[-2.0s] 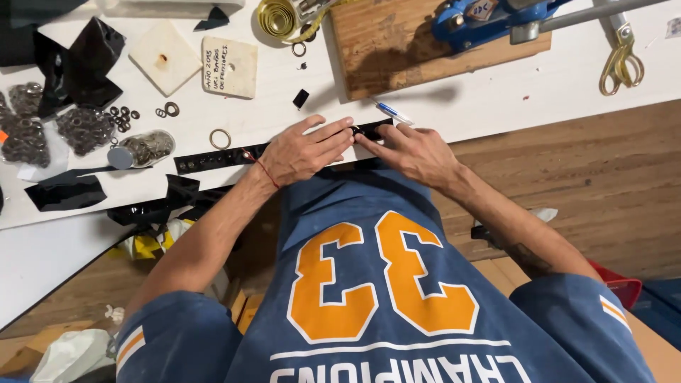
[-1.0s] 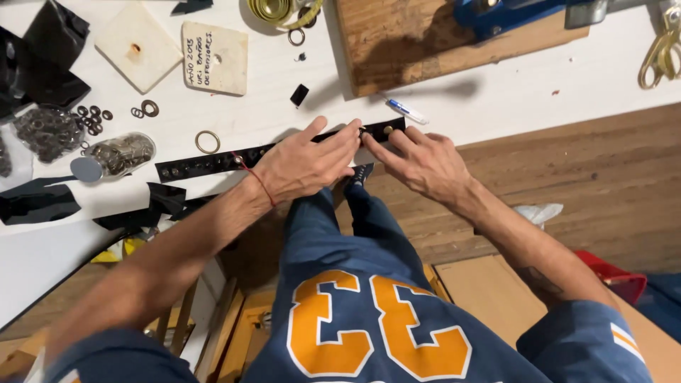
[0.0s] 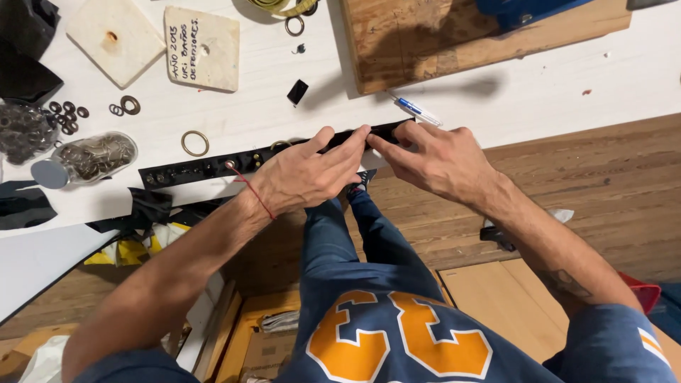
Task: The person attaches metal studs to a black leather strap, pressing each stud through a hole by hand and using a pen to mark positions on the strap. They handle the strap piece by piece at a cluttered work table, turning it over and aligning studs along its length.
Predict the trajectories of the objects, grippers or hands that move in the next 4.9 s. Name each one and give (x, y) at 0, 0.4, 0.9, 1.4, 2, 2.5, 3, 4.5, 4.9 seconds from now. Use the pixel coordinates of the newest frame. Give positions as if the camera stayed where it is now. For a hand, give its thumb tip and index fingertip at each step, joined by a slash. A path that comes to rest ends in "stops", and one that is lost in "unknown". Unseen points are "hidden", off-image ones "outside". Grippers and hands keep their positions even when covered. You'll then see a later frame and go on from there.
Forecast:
left hand: (358, 175)/(357, 139) (365, 187)/(363, 146) (370, 186)/(358, 147) (372, 192)/(363, 145) (370, 189)/(366, 146) (374, 200)/(372, 144) (373, 187)/(371, 144) (377, 192)/(367, 140) (377, 192)/(365, 143)
right hand: (394, 161)/(373, 137) (394, 162)/(376, 136) (393, 160)/(375, 134) (413, 162)/(379, 134) (423, 154)/(386, 138) (407, 162)/(385, 140) (399, 167)/(384, 134) (398, 171)/(383, 144) (409, 168)/(387, 147)

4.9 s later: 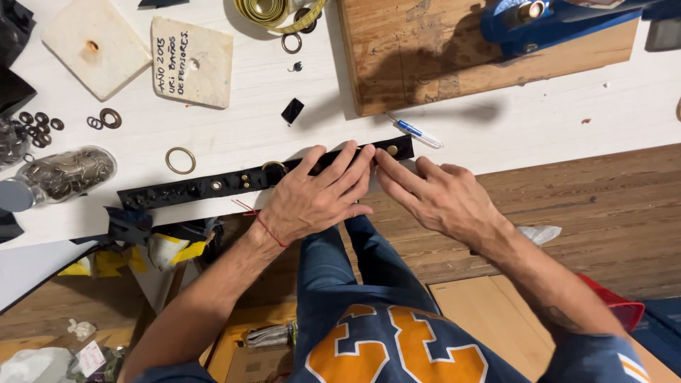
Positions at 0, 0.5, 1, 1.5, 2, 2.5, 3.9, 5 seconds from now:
left hand: (373, 213)/(363, 163) (369, 213)/(365, 164) (362, 209)/(361, 170) (370, 224)/(368, 181) (369, 231)/(368, 190) (371, 234)/(369, 193) (356, 201)/(349, 164) (332, 191)/(334, 161)
right hand: (405, 190)/(385, 169) (404, 188)/(382, 162) (411, 187)/(377, 160) (291, 123)/(279, 96) outside outside (380, 205)/(389, 186) (356, 167)/(374, 157)

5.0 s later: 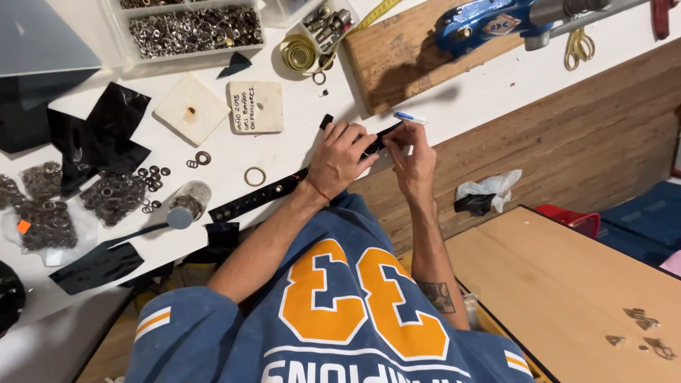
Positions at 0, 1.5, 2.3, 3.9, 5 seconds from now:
left hand: (375, 159)/(373, 138) (375, 156)/(378, 137) (383, 158)/(381, 139) (359, 179)/(349, 162) (369, 158)/(360, 143)
right hand: (386, 139)/(398, 129) (390, 134)/(411, 126) (433, 134)/(451, 129) unknown

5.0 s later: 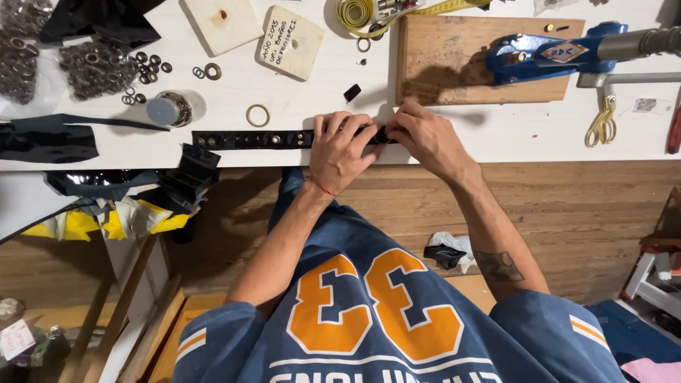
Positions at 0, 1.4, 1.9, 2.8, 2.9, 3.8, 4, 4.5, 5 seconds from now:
small black leather tab: (352, 93) (352, 93) (352, 93) (342, 103) (343, 101) (341, 147) (353, 142) (354, 137) (354, 136)
left hand: (378, 150)/(375, 130) (379, 145)/(378, 122) (375, 142)/(370, 123) (342, 106)/(340, 96) (345, 110)/(343, 100) (354, 150)/(350, 144) (364, 143)/(361, 139) (361, 136)/(362, 132) (360, 140)/(362, 131)
right hand: (392, 136)/(393, 130) (408, 54)/(413, 43) outside (431, 46)/(432, 36) (429, 104)/(428, 95) (370, 120)/(370, 111) (381, 148)/(386, 140) (373, 156)/(369, 138) (376, 153)/(365, 136)

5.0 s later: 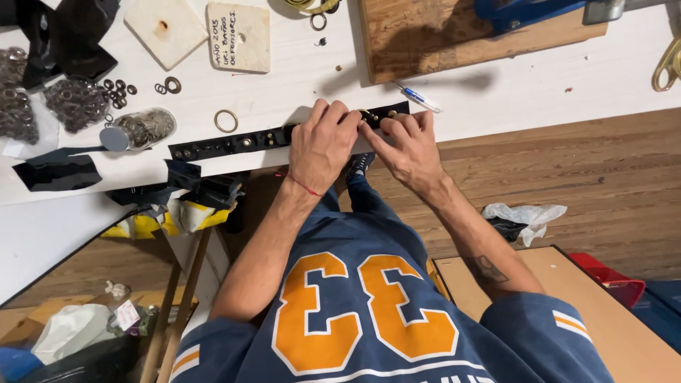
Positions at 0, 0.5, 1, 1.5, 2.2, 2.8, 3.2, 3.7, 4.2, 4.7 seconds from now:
brass O-ring: (366, 118) (364, 118) (368, 120) (365, 122) (368, 123) (364, 127) (364, 129) (365, 132) stops
left hand: (355, 127)/(356, 117) (353, 123)/(354, 116) (357, 121)/(354, 113) (354, 143)/(351, 130) (351, 144)/(350, 128) (351, 141)/(352, 129) (356, 138)/(357, 124) (358, 139)/(355, 125) (360, 145)/(356, 134) (361, 152)/(355, 138)
right hand: (380, 139)/(362, 122) (374, 137)/(366, 121) (372, 138)/(368, 120) (371, 134)/(375, 116) (356, 83)/(361, 77) (377, 127)/(376, 122) (375, 119)/(382, 116) (377, 114)/(383, 114) outside outside

